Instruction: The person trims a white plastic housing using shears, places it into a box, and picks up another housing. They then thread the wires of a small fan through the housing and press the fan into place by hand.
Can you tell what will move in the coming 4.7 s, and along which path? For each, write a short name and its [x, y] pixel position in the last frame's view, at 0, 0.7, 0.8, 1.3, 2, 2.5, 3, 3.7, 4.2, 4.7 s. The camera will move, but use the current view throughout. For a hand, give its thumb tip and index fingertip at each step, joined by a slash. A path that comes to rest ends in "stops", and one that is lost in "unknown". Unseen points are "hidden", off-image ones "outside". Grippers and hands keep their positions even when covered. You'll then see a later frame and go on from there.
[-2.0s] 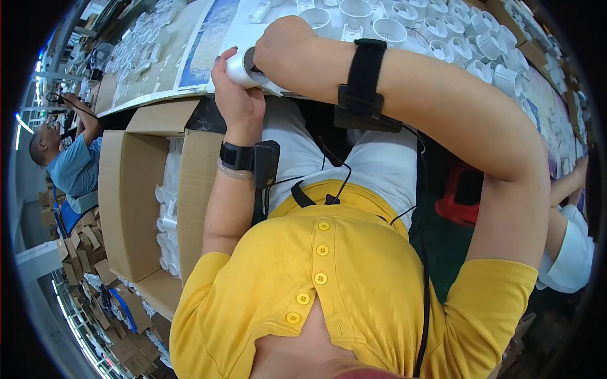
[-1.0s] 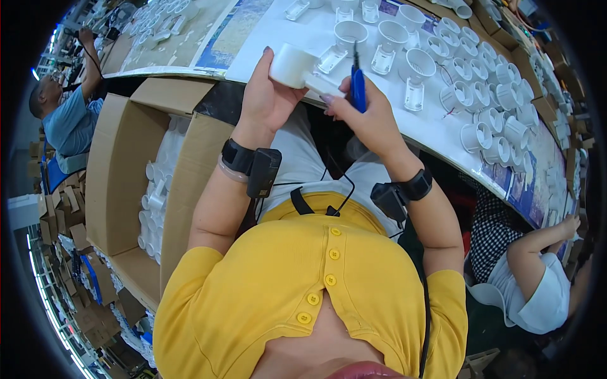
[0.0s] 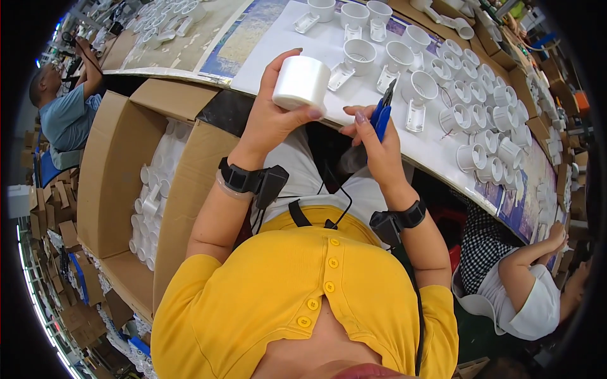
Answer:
blue-handled shears: [382, 113] [394, 104] [397, 102] [386, 109] [391, 111] [425, 120] [393, 121] [375, 106] [376, 111] [334, 81]
white plastic fan housing: [302, 83] [353, 98] [355, 98] [331, 105] [341, 108] [320, 41] [325, 35] stops
white plastic fan housing: hidden hidden hidden hidden hidden hidden hidden [149, 172] [142, 180] [248, 80]
left hand: [315, 101]/[299, 56] [301, 104]/[296, 68] [303, 105]/[310, 85] [313, 122]/[317, 91] [307, 134]/[311, 107] [312, 65]/[294, 56] [233, 115]/[233, 99] [157, 172]/[148, 174] [139, 191]/[136, 188] [218, 72]/[225, 60]
right hand: [356, 116]/[354, 115] [364, 106]/[366, 98] [364, 106]/[369, 98] [329, 132]/[362, 102] [342, 129]/[366, 102] [389, 122]/[405, 106] [372, 126]/[377, 103] [358, 115]/[360, 98] [359, 118]/[361, 99] [298, 102]/[308, 72]

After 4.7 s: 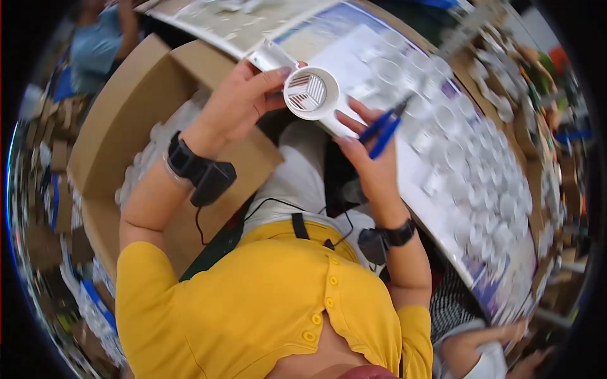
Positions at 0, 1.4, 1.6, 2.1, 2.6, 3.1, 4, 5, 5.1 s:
blue-handled shears: [385, 127] [372, 152] [371, 146] [376, 140] [351, 123] [341, 120] [337, 114] [330, 110] [330, 110]
white plastic fan housing: [308, 91] [336, 101] [329, 98] [341, 115] [335, 113] [327, 110] [323, 104] [315, 98] [314, 98]
left hand: [285, 71]/[294, 60] [318, 76]/[344, 80] [314, 78]/[341, 80] [325, 78]/[347, 81] [326, 81]/[344, 84] [321, 79]/[338, 83] [316, 75]/[334, 79] [306, 72]/[325, 73] [303, 71]/[322, 71]
right hand: [346, 133]/[364, 106] [391, 175]/[397, 154] [391, 171]/[396, 150] [398, 162]/[403, 136] [378, 142]/[378, 138] [368, 138]/[367, 133] [370, 143]/[361, 126] [354, 129]/[351, 120] [355, 131]/[351, 121]

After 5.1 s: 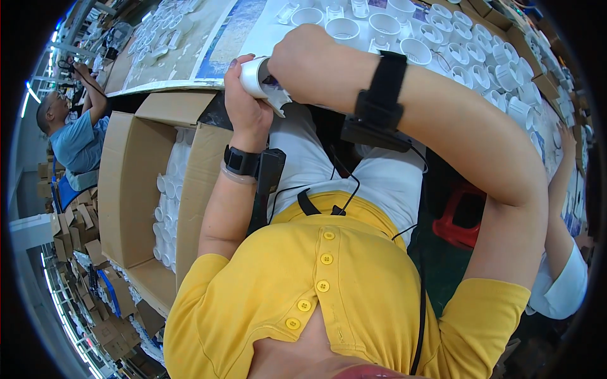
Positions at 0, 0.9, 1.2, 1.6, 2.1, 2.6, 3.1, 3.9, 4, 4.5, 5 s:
blue-handled shears: [268, 79] [376, 71] [351, 93] [345, 94] [348, 89] [354, 83] [352, 93] [340, 71] [320, 47] [230, 49] [244, 49]
white plastic fan housing: [254, 79] [243, 77] [266, 76] [284, 71] [283, 74] [278, 70] [296, 68] [267, 62] [238, 72] [190, 87] [297, 44]
left hand: [230, 63]/[248, 54] [213, 51]/[240, 49] [231, 57]/[260, 49] [250, 59]/[278, 51] [250, 64]/[286, 56] [243, 64]/[279, 51] [310, 78]/[283, 61] [275, 82]/[250, 66] [254, 84]/[234, 73] [201, 94]/[199, 80] [298, 65]/[299, 44]
right hand: [301, 83]/[295, 77] [347, 84]/[351, 70] [316, 108]/[330, 85] [308, 115]/[326, 94] [314, 106]/[327, 93] [319, 102]/[331, 86] [322, 100]/[340, 77] [329, 71]/[319, 58] [305, 47]/[300, 36] [235, 56]/[246, 41] [498, 76]/[507, 58]

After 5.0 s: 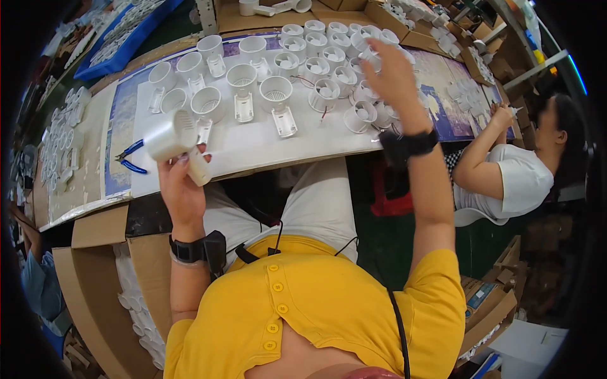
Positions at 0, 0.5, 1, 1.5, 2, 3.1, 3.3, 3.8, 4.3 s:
white plastic fan housing: [172, 137] [213, 137] [223, 132] [243, 138] [239, 143] [222, 128] [221, 127] [232, 124] [229, 122]
small white wired fan: hidden [370, 25] [312, 85] [280, 120] [311, 118] [265, 131] [261, 132] [271, 134] hidden
left hand: [180, 158]/[173, 135] [215, 158]/[219, 136] [232, 154]/[224, 128] [249, 164]/[222, 129] [252, 166]/[236, 137] [236, 146]/[206, 117] [236, 147]/[204, 115] [236, 148]/[210, 110] [234, 146]/[208, 111]
right hand: [360, 65]/[364, 43] [371, 34]/[367, 22] [337, 87]/[300, 75] [308, 116]/[269, 107] [334, 120]/[299, 107] [268, 148]/[268, 113] [265, 150]/[264, 115] [271, 153]/[267, 113] [252, 143]/[244, 136]

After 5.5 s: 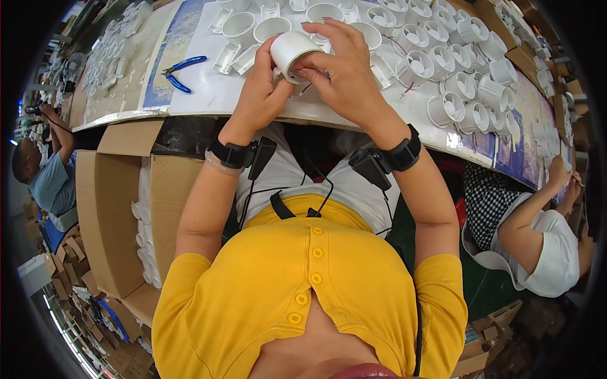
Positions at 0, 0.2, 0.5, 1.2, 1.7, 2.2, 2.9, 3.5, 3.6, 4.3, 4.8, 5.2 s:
white plastic fan housing: [295, 57] [295, 55] [296, 55] [301, 54] [306, 54] [306, 54] [308, 58] [305, 54] [306, 53] [306, 56] [299, 58] [299, 56]
left hand: [289, 78]/[281, 40] [288, 78]/[281, 41] [286, 76]/[277, 41] [292, 71]/[283, 48] [297, 79]/[295, 49] [295, 78]/[296, 51] [301, 80]/[297, 47] [298, 76]/[295, 45] [298, 75]/[295, 45] [298, 79]/[294, 45] [294, 78]/[293, 43] [290, 75]/[293, 45]
right hand: [306, 71]/[303, 66] [302, 72]/[298, 66] [303, 72]/[298, 66] [313, 73]/[305, 70] [324, 77]/[314, 71] [323, 81]/[314, 74] [328, 86]/[319, 80] [332, 82]/[323, 74] [332, 81]/[324, 73] [325, 72]/[324, 67] [311, 76]/[307, 70] [310, 88]/[305, 80]

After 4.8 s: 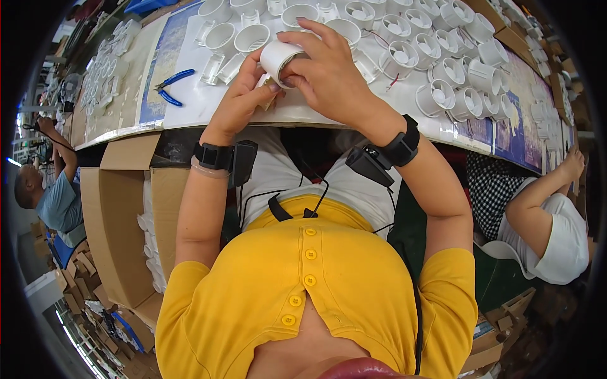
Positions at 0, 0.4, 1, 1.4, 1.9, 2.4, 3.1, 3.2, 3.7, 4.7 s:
white plastic fan housing: [280, 62] [279, 60] [286, 60] [285, 60] [285, 66] [287, 77] [281, 85] [281, 84] [280, 85] [285, 83]
small white wired fan: [305, 88] [305, 88] [305, 88] [305, 88] [297, 89] [268, 80] [246, 80] [244, 80] [244, 80] [260, 77]
left hand: [276, 82]/[274, 48] [273, 80]/[274, 49] [276, 81]/[276, 53] [281, 82]/[278, 55] [284, 86]/[281, 63] [289, 90]/[281, 69] [277, 90]/[270, 86] [276, 89]/[270, 86] [269, 91]/[266, 85] [266, 98]/[262, 94]
right hand: [293, 78]/[289, 73] [293, 90]/[287, 83] [304, 93]/[293, 79] [306, 91]/[291, 78] [315, 90]/[301, 57] [300, 76]/[273, 52] [285, 71]/[256, 55] [286, 71]/[255, 56] [292, 71]/[254, 63] [302, 83]/[261, 65]

